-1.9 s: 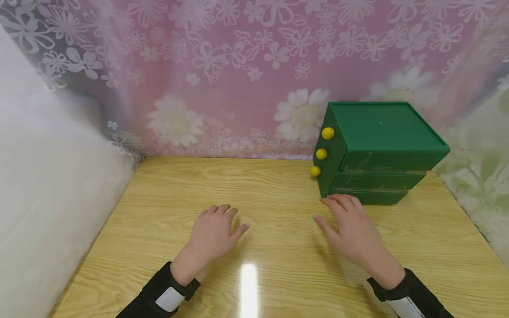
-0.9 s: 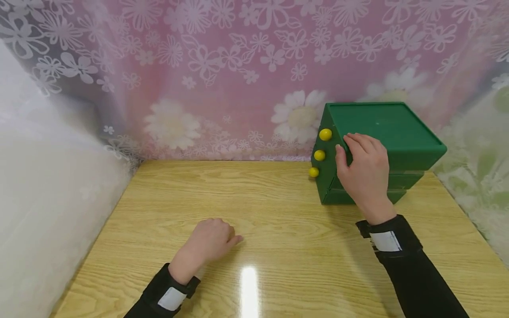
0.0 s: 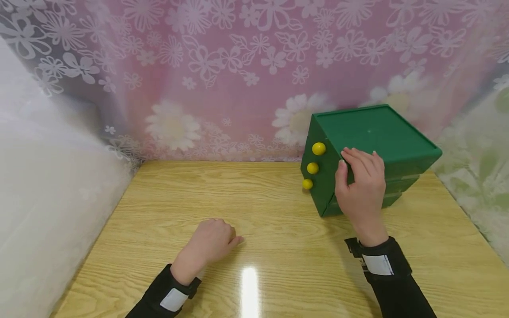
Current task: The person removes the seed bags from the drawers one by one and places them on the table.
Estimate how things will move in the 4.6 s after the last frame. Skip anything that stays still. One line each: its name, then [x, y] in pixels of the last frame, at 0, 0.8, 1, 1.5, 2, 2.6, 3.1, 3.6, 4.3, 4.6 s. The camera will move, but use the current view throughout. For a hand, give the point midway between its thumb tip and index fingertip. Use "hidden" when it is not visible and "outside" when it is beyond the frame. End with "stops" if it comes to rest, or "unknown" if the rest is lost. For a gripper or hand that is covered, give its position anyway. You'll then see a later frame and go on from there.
green three-drawer cabinet: [365, 157] [359, 161] [356, 163] [345, 165] [330, 167] [308, 171] [294, 174] [286, 170] stops
green drawer with yellow knob: [328, 151] [322, 157] [318, 160] [309, 163] [297, 169] [281, 179] [278, 189] [280, 187] stops
left hand: [238, 243] [237, 240] [237, 240] [236, 240] [235, 239] [238, 236] [242, 229] [242, 194] [254, 165] [251, 164]
right hand: [344, 156] [340, 164] [337, 167] [329, 172] [321, 179] [312, 190] [315, 195] [318, 185] [318, 177] [319, 175]

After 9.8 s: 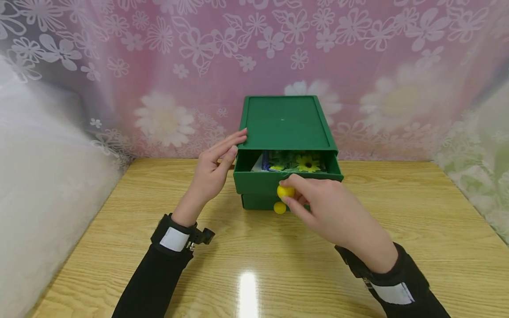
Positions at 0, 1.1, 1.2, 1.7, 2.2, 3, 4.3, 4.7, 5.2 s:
green drawer with yellow knob: [286, 173] [290, 187] [289, 187] [289, 193] stops
sunflower seed bag: [297, 163] [297, 163] [297, 163] [297, 163] [297, 163] [297, 163] [293, 180] [291, 181] [288, 181]
left hand: [245, 143] [245, 143] [245, 142] [245, 142] [245, 139] [248, 151] [270, 201] [265, 204] [259, 202]
right hand: [284, 196] [293, 236] [294, 237] [292, 253] [293, 256] [336, 207] [305, 204] [317, 198] [311, 197]

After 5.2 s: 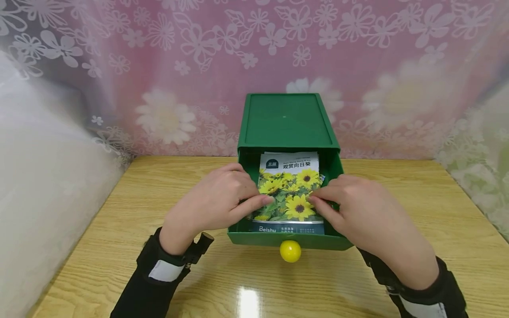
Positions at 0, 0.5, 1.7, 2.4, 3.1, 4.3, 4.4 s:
sunflower seed bag: [289, 192] [298, 187] [291, 181] [281, 187] [207, 131] [225, 182] [225, 182]
left hand: [259, 208] [263, 204] [261, 173] [259, 185] [196, 132] [223, 175] [225, 175]
right hand: [313, 204] [326, 179] [325, 175] [322, 206] [315, 185] [319, 180] [320, 180]

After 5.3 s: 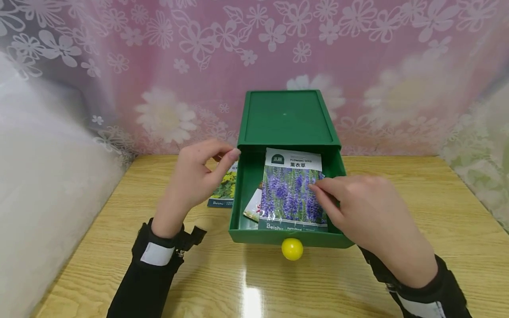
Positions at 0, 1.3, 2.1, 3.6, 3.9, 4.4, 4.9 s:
left hand: [242, 155] [262, 201] [263, 183] [264, 191] [267, 187] stops
right hand: [317, 196] [313, 198] [313, 187] [307, 199] [307, 195] [301, 193] [299, 196]

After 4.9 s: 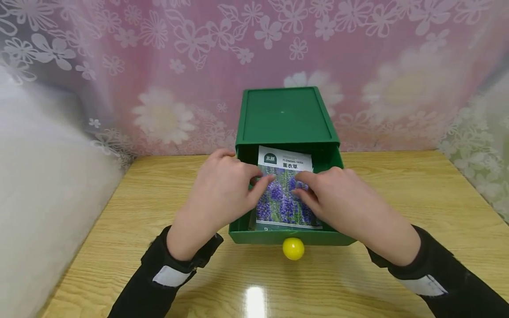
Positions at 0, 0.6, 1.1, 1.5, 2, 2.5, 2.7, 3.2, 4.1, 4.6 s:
lavender seed bag: [285, 189] [287, 188] [280, 187] [288, 183] [286, 194] [252, 181] [221, 166] [186, 166] [191, 181] [194, 183]
left hand: [269, 183] [280, 182] [270, 159] [267, 166] [265, 190] [231, 174] [201, 164] [174, 163] [186, 177] [189, 174]
right hand: [299, 194] [299, 193] [297, 176] [306, 169] [311, 184] [308, 192] stops

